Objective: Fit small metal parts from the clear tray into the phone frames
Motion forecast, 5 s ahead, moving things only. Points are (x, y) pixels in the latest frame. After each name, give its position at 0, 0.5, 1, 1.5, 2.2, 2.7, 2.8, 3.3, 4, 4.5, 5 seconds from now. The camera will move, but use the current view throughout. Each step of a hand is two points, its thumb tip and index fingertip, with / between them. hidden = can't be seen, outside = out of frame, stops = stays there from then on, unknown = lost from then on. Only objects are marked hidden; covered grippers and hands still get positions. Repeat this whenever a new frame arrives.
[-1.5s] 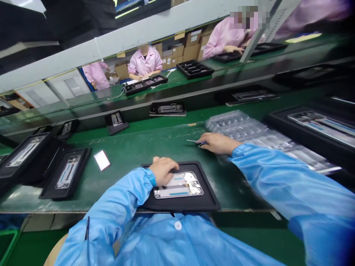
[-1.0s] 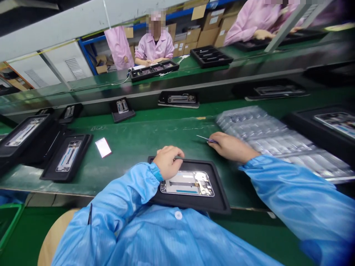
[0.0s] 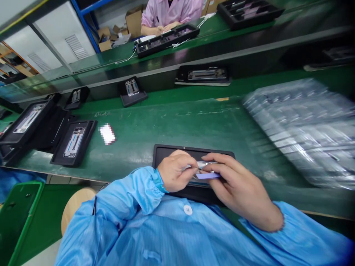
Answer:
purple tweezers: (205, 175) (208, 175) (199, 173) (197, 173) (196, 174) (199, 175) (233, 160) (229, 163) (231, 167) (221, 172) (226, 169)
left hand: (198, 169)/(197, 169) (193, 170)/(200, 169) (185, 172)/(183, 161) stops
right hand: (209, 171)/(200, 167) (213, 172)/(199, 171) (208, 167)/(197, 164) (203, 167)/(197, 166) (204, 169)/(198, 165) (209, 171)/(200, 166) (222, 162)/(212, 159) (208, 162)/(207, 166) (206, 163)/(204, 165) (202, 166)/(198, 167) (203, 165)/(200, 166)

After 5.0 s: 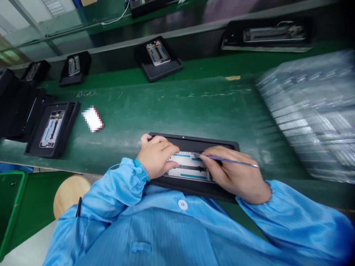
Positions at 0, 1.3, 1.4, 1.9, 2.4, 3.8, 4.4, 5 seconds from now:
purple tweezers: (229, 161) (184, 28) (204, 7) (266, 112) outside (245, 154) (229, 228) (211, 173)
black tray with phone frame: (192, 166) (161, 105) (161, 93) (207, 15) (202, 42) stops
black tray with phone frame: (159, 57) (165, 48) (176, 34) (244, 86) (187, 145) (208, 170) stops
small metal part: hidden hidden hidden hidden hidden (207, 156) (214, 181) hidden
left hand: (178, 163)/(178, 152) (118, 108)/(118, 101) (119, 96)/(118, 90) (164, 62)/(159, 65) (169, 135)/(175, 130) (220, 161)/(190, 144) (224, 186)/(212, 165) (194, 178)/(192, 159)
right hand: (202, 156)/(198, 157) (179, 27)/(183, 28) (190, 8)/(192, 12) (229, 111)/(224, 105) outside (205, 155)/(208, 143) (230, 203)/(210, 194) (218, 168)/(212, 165)

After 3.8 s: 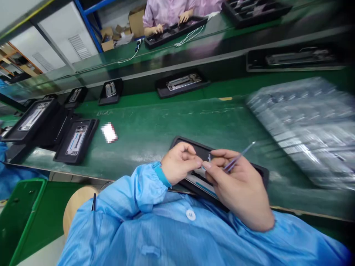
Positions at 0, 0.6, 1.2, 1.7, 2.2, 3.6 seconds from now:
purple tweezers: (236, 160) (235, 232) (216, 182) (211, 181) (213, 182) (302, 168)
small metal part: (206, 162) (217, 186) hidden hidden hidden hidden
left hand: (213, 162)/(191, 153) (224, 189)/(213, 172) (200, 186)/(197, 169) stops
right hand: (203, 160)/(207, 152) (234, 209)/(214, 199) (221, 177)/(216, 175) (218, 177)/(214, 175) (219, 179)/(215, 175) (261, 176)/(242, 164)

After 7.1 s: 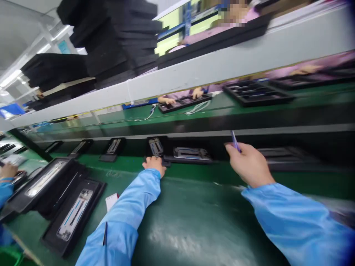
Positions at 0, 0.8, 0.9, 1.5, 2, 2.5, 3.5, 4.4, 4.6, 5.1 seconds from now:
purple tweezers: (235, 142) hidden hidden outside hidden outside outside outside outside outside
black tray with phone frame: (156, 149) (181, 249) outside outside outside outside stops

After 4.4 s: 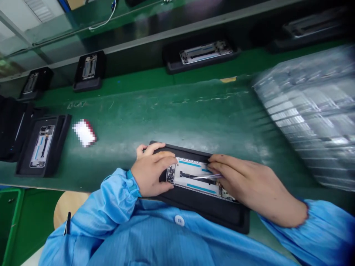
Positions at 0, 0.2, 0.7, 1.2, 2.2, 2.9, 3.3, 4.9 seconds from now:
purple tweezers: (210, 177) (212, 180) (205, 178) (207, 181) (304, 178) (252, 183) (253, 180) hidden
black tray with phone frame: (199, 185) (199, 185) (199, 185) (199, 185) (199, 185) (199, 185) (199, 185) (157, 149)
left hand: (169, 183)/(177, 163) (170, 183)/(177, 163) (169, 182)/(178, 164) (168, 181)/(177, 164) (191, 182)/(192, 162) (191, 183)/(193, 166) (191, 183)/(194, 166) (120, 126)/(118, 115)
right hand: (218, 170)/(205, 167) (217, 171)/(204, 166) (210, 168)/(203, 165) (210, 173)/(203, 167) (256, 164)/(239, 158) (219, 171)/(217, 172) (216, 170)/(210, 170) unknown

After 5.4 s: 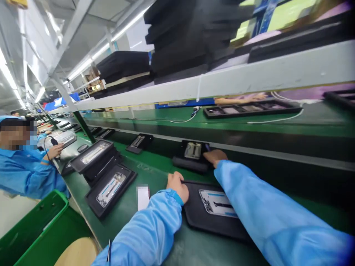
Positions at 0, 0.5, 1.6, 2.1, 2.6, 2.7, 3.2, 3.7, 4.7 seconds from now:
black tray with phone frame: (217, 209) (213, 163) (261, 190) stops
left hand: (181, 188)/(184, 181) (191, 154)/(187, 152) outside outside outside outside outside unknown

